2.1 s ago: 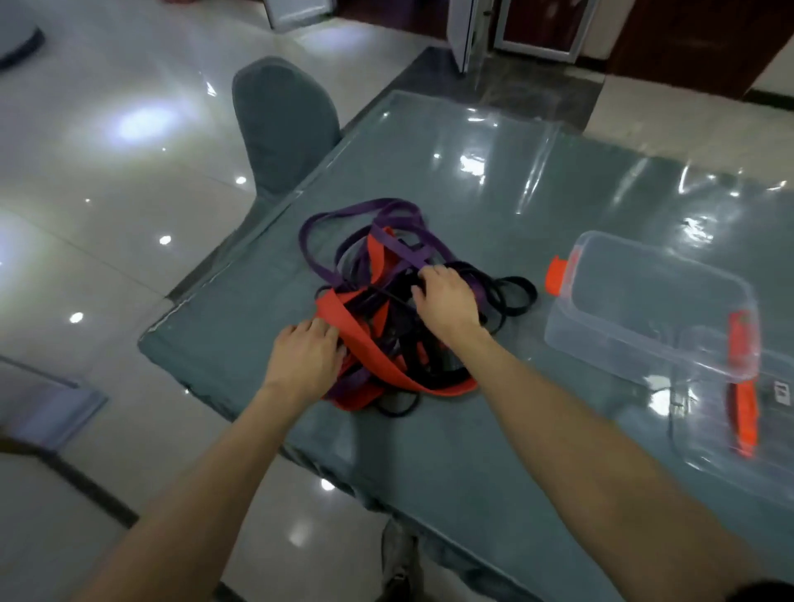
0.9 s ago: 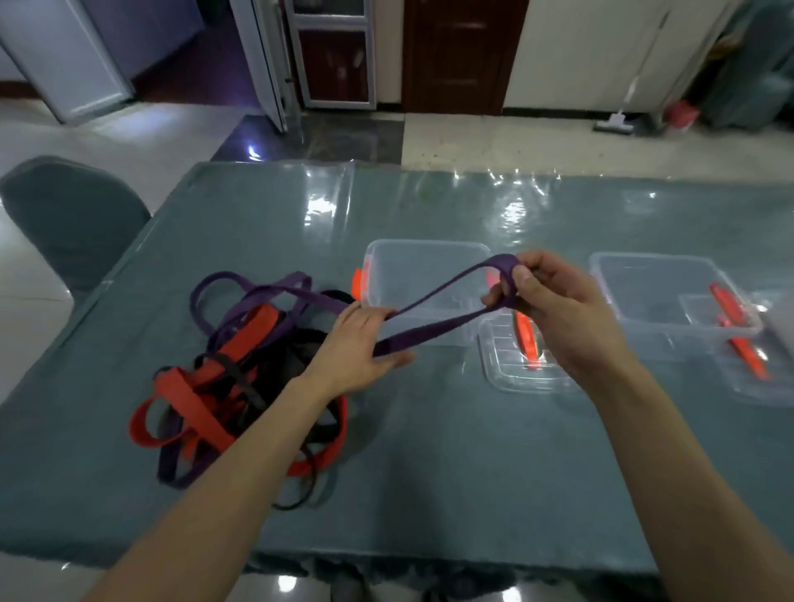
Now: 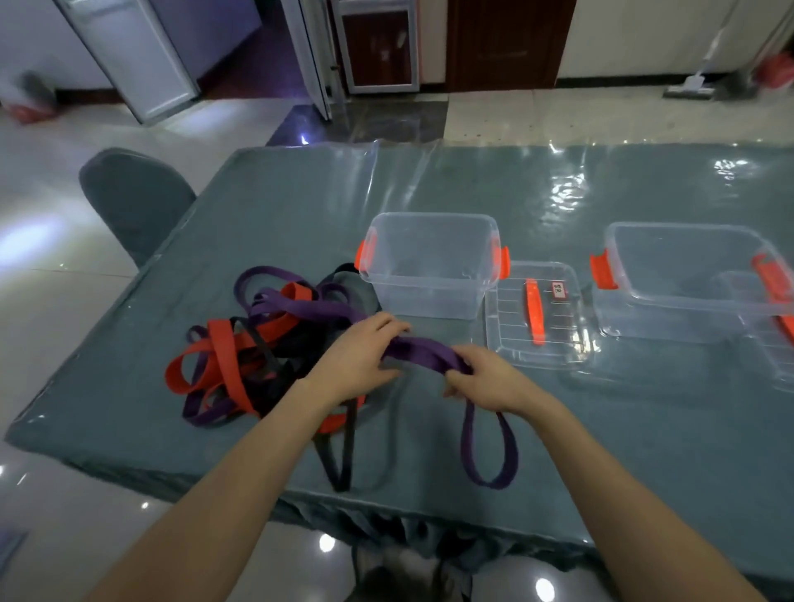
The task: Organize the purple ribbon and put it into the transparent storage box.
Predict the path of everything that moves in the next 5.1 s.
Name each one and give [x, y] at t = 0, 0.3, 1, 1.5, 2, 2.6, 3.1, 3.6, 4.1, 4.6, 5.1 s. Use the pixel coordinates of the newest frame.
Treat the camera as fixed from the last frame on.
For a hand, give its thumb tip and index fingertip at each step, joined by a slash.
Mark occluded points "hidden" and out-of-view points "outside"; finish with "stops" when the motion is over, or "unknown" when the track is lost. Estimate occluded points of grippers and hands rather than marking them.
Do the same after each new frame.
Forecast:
purple ribbon: [428, 354] [409, 337] [299, 331] [284, 192] [290, 185] [466, 218] [553, 251] [484, 296] [421, 276] [455, 298] [422, 263]
tangle of red and black ribbons: [267, 366] [286, 377] [297, 392] [249, 341] [259, 355] [268, 352] stops
left hand: [399, 375]/[405, 333] [344, 394]/[329, 347] [280, 378]/[272, 361] [119, 225]/[108, 217] [287, 299]/[274, 252] [443, 291]/[445, 296] [494, 357]/[498, 312] [449, 283]/[467, 255] [390, 305]/[398, 275] [446, 348]/[443, 337] [328, 276]/[318, 265]
right hand: [451, 375]/[444, 375] [448, 394]/[460, 383] [321, 329]/[332, 325] [269, 75]/[284, 110] [301, 143]/[315, 174] [510, 113]/[493, 139] [624, 183]/[615, 205] [644, 340]/[634, 321] [427, 275]/[441, 277] [459, 251]/[461, 269] [473, 237]/[473, 258]

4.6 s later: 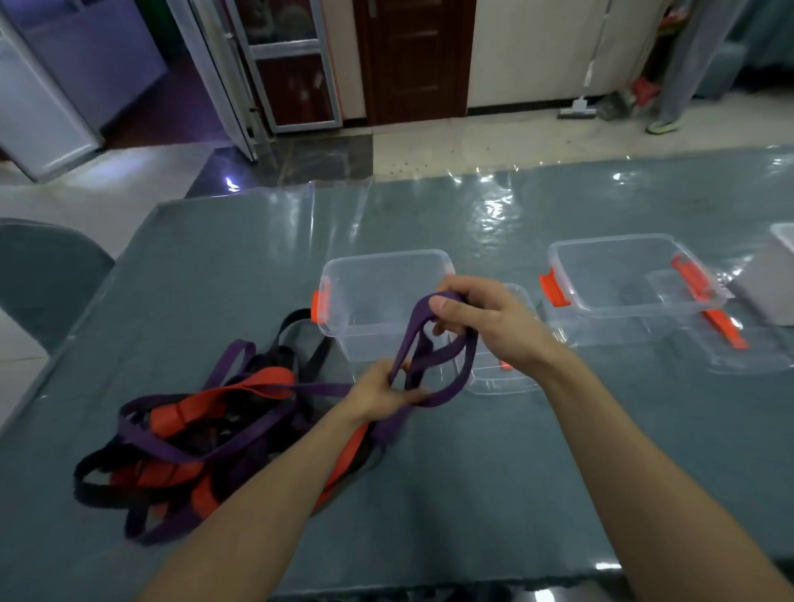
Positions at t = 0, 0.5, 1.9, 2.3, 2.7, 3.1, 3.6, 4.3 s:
purple ribbon: [432, 348] [393, 317] [338, 302] [319, 284] [318, 329] [408, 407] [475, 456] [358, 388]
tangle of red and black ribbons: [223, 441] [223, 441] [226, 439] [173, 388] [178, 395] [209, 412] [231, 400] [166, 389]
left hand: [424, 394]/[419, 381] [289, 342]/[276, 332] [266, 367]/[262, 359] [165, 329]/[161, 299] [133, 344]/[107, 344] [280, 430]/[266, 403] [333, 417]/[299, 373] [90, 357]/[98, 321]
right hand: [431, 304]/[436, 320] [439, 283]/[442, 303] [350, 268]/[343, 277] [333, 257]/[326, 268] [333, 301]/[326, 308] [419, 390]/[416, 412] [379, 421]/[405, 387] [276, 335]/[278, 329]

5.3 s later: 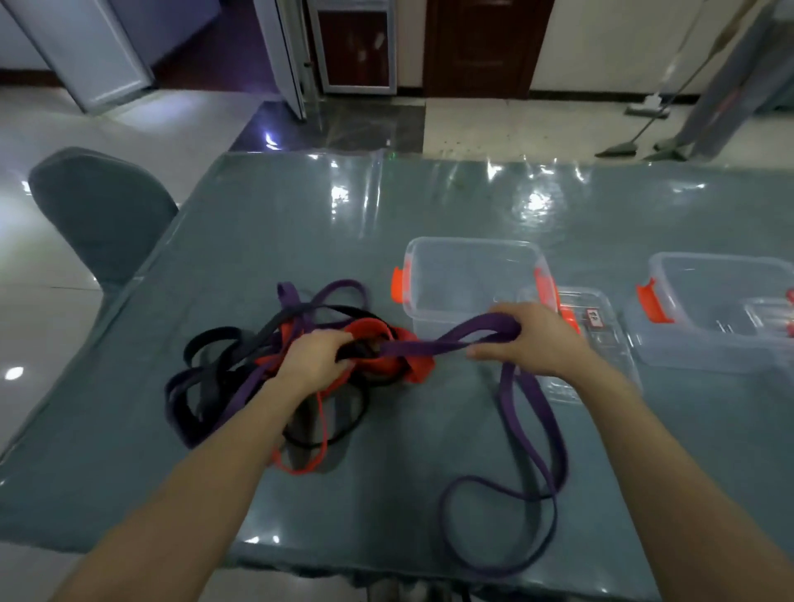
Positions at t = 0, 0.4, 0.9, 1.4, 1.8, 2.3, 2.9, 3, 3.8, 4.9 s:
purple ribbon: [521, 403] [509, 413] [485, 444] [518, 436] [506, 431] [478, 434] [493, 443] [493, 437] [502, 440] [447, 401]
purple ribbon: [267, 360] [267, 360] [267, 360] [267, 360] [267, 360] [267, 360] [267, 360] [267, 360] [267, 360] outside
tangle of red and black ribbons: [304, 372] [300, 335] [310, 379] [308, 380] [336, 341] [298, 401] [293, 415] [293, 405] [321, 383] [315, 385]
left hand: [354, 362]/[356, 339] [298, 276]/[293, 266] [278, 401]/[284, 393] [371, 384]/[385, 354] [338, 263]/[355, 251] [223, 399]/[217, 383] [319, 395]/[321, 368] [306, 347]/[311, 327] [248, 432]/[248, 417] [137, 406]/[131, 386]
right hand: [469, 352]/[489, 338] [444, 352]/[450, 366] [448, 431]/[455, 428] [466, 393]/[466, 376] [438, 379]/[457, 366] [422, 414]/[439, 387] [423, 386]/[435, 389] [418, 361]/[430, 365] [404, 400]/[438, 379] [262, 369]/[276, 362]

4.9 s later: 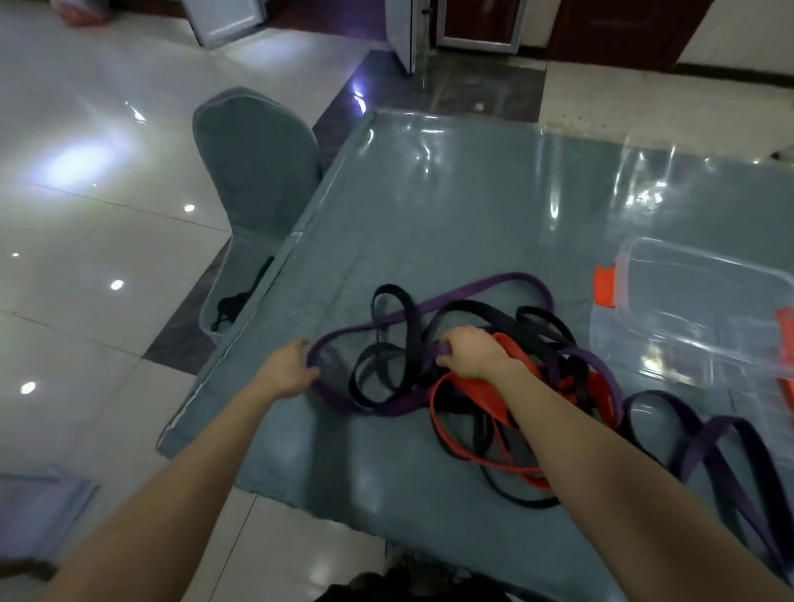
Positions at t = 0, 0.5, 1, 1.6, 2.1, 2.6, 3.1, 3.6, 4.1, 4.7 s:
purple ribbon: [378, 341] [540, 193] [531, 219] [358, 263] [306, 295] [483, 194] [418, 156] [429, 215] [461, 157] [428, 276]
tangle of red and black ribbons: [509, 391] [519, 413] stops
left hand: [316, 371]/[305, 348] [522, 263]/[485, 170] [473, 143]/[481, 171] [293, 198]/[306, 204] [286, 267]/[302, 316] [465, 178]/[473, 190] [310, 165]/[318, 180] [354, 267]/[343, 247] [418, 126]/[427, 122] [372, 300]/[361, 264]
right hand: [440, 359]/[452, 353] [557, 86]/[547, 101] [481, 288]/[495, 262] [357, 348]/[376, 310] [423, 289]/[444, 289] [491, 220]/[497, 191] [501, 219]/[518, 213] [525, 214]/[543, 204] [495, 209]/[500, 193] [481, 245]/[504, 264]

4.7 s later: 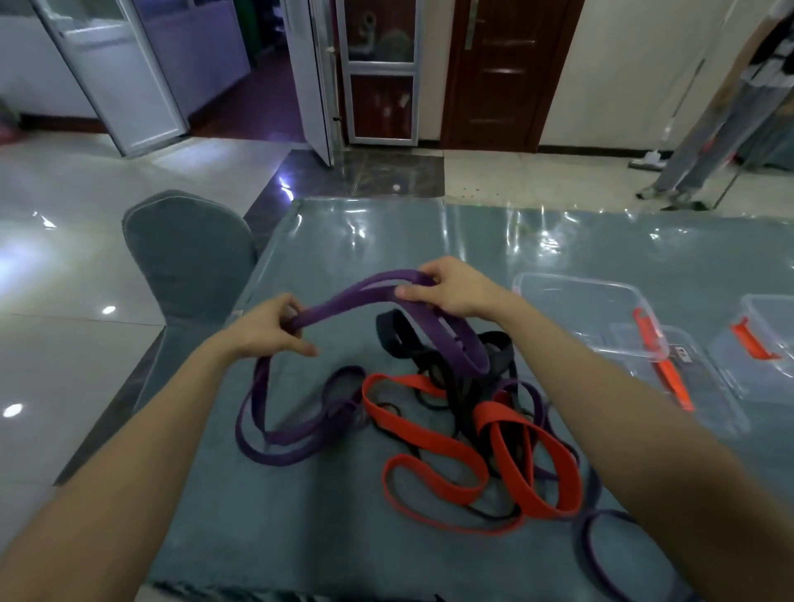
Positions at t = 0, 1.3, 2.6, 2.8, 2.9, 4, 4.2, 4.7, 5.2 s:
purple ribbon: [602, 528] [602, 528] [602, 528] [602, 528] [602, 528] [602, 528] [602, 528] [602, 528] [608, 488]
purple ribbon: [347, 310] [587, 270] outside outside outside [748, 356] [756, 378] [789, 436] [734, 442]
left hand: [314, 354]/[301, 325] [521, 322]/[506, 323] outside outside outside [764, 364]/[760, 362] [734, 348]/[757, 359] [707, 411]/[678, 401] [575, 448]/[543, 419]
right hand: [395, 291]/[418, 304] [662, 258]/[642, 262] outside/[792, 329] outside/[778, 347] [778, 364]/[771, 354] outside [792, 421]/[783, 394] [776, 447]/[786, 446] [732, 447]/[730, 444]

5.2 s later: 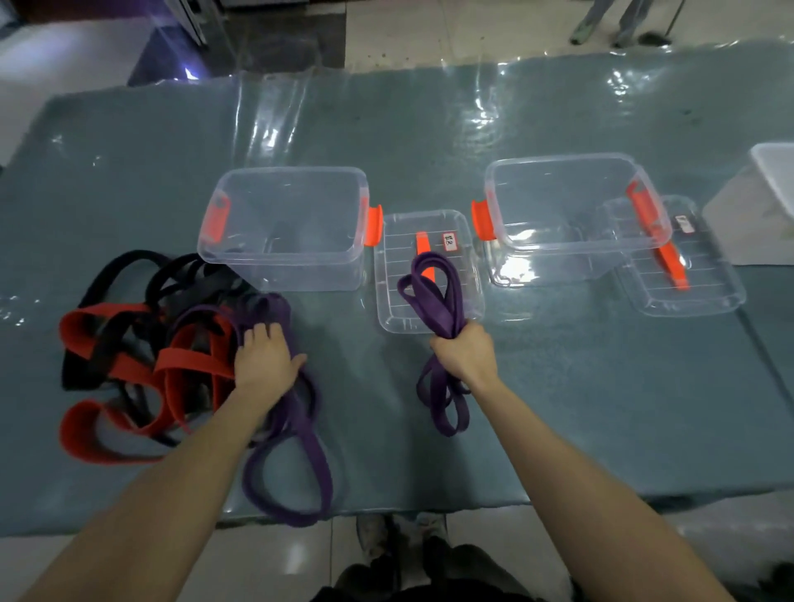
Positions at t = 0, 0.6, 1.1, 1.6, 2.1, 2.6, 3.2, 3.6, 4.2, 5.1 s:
purple ribbon: [283, 403] [292, 367] [292, 367] [292, 367] [292, 367] [292, 367] [232, 386] [44, 337] [105, 394] [105, 394]
purple ribbon: [443, 335] [455, 343] [435, 315] [394, 298] [423, 298] stops
tangle of red and black ribbons: [149, 360] [149, 360] [149, 360] [149, 360] [149, 360] [149, 360] [142, 365] [15, 373] [55, 390] [97, 386]
transparent storage box with orange latches: [289, 226] [289, 226] [289, 226] [293, 219] [283, 209] [299, 221] stops
left hand: [303, 361]/[270, 336] [381, 334]/[381, 311] [382, 294]/[387, 275] [326, 254]/[323, 260] [310, 247]/[308, 252] [305, 271]/[306, 239] [191, 391]/[172, 360] [5, 333]/outside outside/[0, 384] outside
right hand: [436, 341]/[445, 337] [446, 347]/[457, 349] [421, 319]/[433, 322] [383, 309]/[437, 277] [406, 323]/[430, 276] [392, 359]/[405, 345] [237, 371]/[303, 338] [117, 348]/[139, 325] [110, 377]/[122, 377] [175, 352]/[201, 349]

